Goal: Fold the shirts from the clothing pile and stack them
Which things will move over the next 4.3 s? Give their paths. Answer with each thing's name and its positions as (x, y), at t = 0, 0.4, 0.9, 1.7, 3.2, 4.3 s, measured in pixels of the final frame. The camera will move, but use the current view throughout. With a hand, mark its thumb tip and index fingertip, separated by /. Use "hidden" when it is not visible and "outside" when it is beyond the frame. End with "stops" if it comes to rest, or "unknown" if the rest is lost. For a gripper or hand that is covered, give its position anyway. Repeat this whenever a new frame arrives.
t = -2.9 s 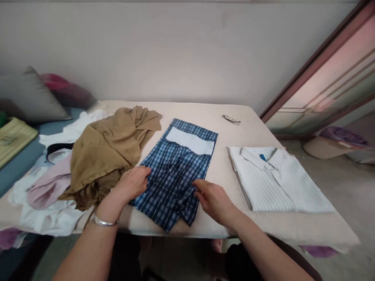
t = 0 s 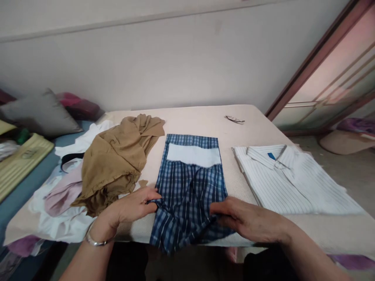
blue plaid shirt: (190, 190) (193, 183) (190, 173) (191, 172) (191, 172) (189, 170)
left hand: (155, 206)/(160, 208) (169, 163)/(169, 165) (166, 151)/(167, 151) (164, 152)/(163, 154) (180, 154)/(177, 145) (190, 179)/(187, 166)
right hand: (222, 220)/(223, 225) (213, 163)/(214, 167) (212, 153)/(214, 157) (221, 150)/(220, 157) (196, 163)/(203, 150) (196, 169)/(189, 162)

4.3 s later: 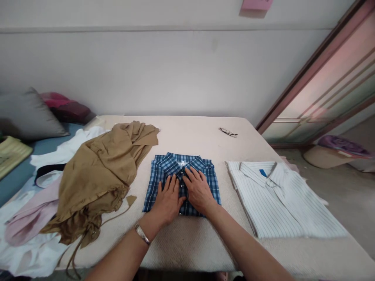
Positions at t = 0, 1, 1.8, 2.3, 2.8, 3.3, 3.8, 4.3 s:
left hand: (182, 196)/(179, 181) (183, 196)/(182, 181) (165, 177)/(165, 169) (156, 163)/(155, 162) (160, 161)/(158, 163) (162, 160)/(156, 164) (158, 168)/(157, 164) (160, 160)/(156, 162)
right hand: (189, 186)/(182, 177) (190, 186)/(181, 176) (193, 177)/(189, 174) (210, 167)/(213, 168) stops

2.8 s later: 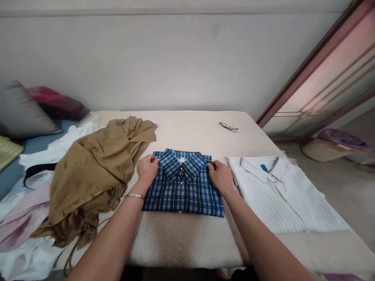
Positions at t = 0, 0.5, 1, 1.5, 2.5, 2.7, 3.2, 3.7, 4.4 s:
left hand: (158, 158)/(156, 160) (160, 157)/(154, 162) (156, 165)/(155, 162) (158, 157)/(154, 160) (155, 157)/(153, 160) (156, 158)/(155, 161) (168, 163)/(163, 152) (153, 169)/(147, 170) (162, 170)/(159, 170)
right hand: (210, 164)/(210, 166) (212, 164)/(211, 166) (212, 164)/(211, 167) (212, 164)/(212, 166) (214, 160)/(212, 167) (212, 162)/(210, 167) (190, 173)/(199, 160) (209, 176)/(217, 175) (211, 173)/(211, 173)

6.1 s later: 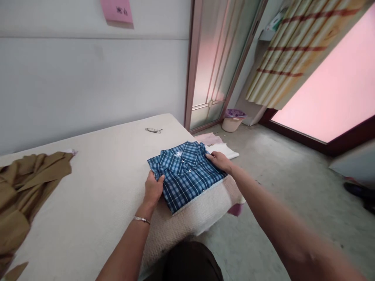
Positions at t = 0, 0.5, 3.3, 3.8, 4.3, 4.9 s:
left hand: (162, 175)/(160, 171) (159, 171)/(150, 166) (94, 235)/(99, 234) (94, 242)/(105, 228) (95, 242)/(105, 227) (133, 190)/(137, 194)
right hand: (207, 155)/(210, 160) (212, 160)/(214, 160) unknown

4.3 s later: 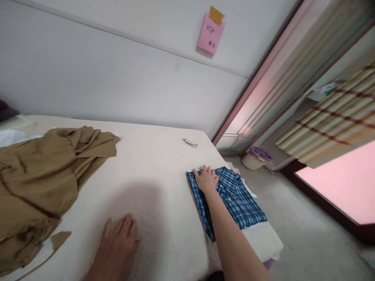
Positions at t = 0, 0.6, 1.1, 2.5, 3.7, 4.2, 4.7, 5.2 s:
blue plaid shirt: (229, 199) (219, 201) (222, 202) (224, 197) (226, 201) (226, 200) (227, 200) (229, 202)
left hand: (129, 237)/(136, 224) (178, 198)/(177, 203) (192, 174)/(190, 179) (213, 203)/(207, 207) (198, 189)/(193, 193) (196, 182)/(194, 186) (196, 182)/(194, 189) (196, 183)/(194, 190)
right hand: (195, 170)/(204, 167) (242, 177)/(241, 175) (233, 169)/(233, 171) (252, 193)/(253, 198) (252, 189)/(253, 191) (253, 224)/(240, 209) (252, 221)/(244, 204) (256, 229)/(242, 210)

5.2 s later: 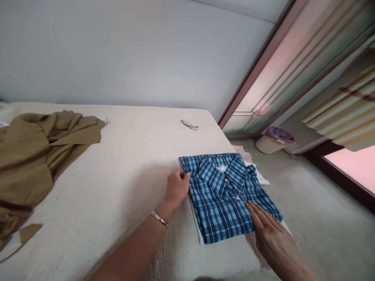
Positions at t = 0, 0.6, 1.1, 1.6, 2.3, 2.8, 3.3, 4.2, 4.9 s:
olive-brown drawstring garment: (36, 156) (36, 156) (36, 156) (36, 156) outside outside outside outside (87, 187)
left hand: (188, 172)/(186, 180) (212, 176)/(208, 162) (118, 204)/(126, 188) (5, 211)/(13, 212) outside/(9, 209) (14, 206)/(37, 196) (22, 212)/(48, 201) (46, 233)/(46, 239) (78, 243)/(79, 231)
right hand: (261, 227)/(245, 204) (215, 161)/(217, 153) (233, 181)/(234, 168) (202, 202)/(204, 192) (126, 201)/(134, 201) (119, 201)/(127, 199) (111, 198)/(112, 187) (86, 221)/(92, 226) (155, 170)/(158, 173)

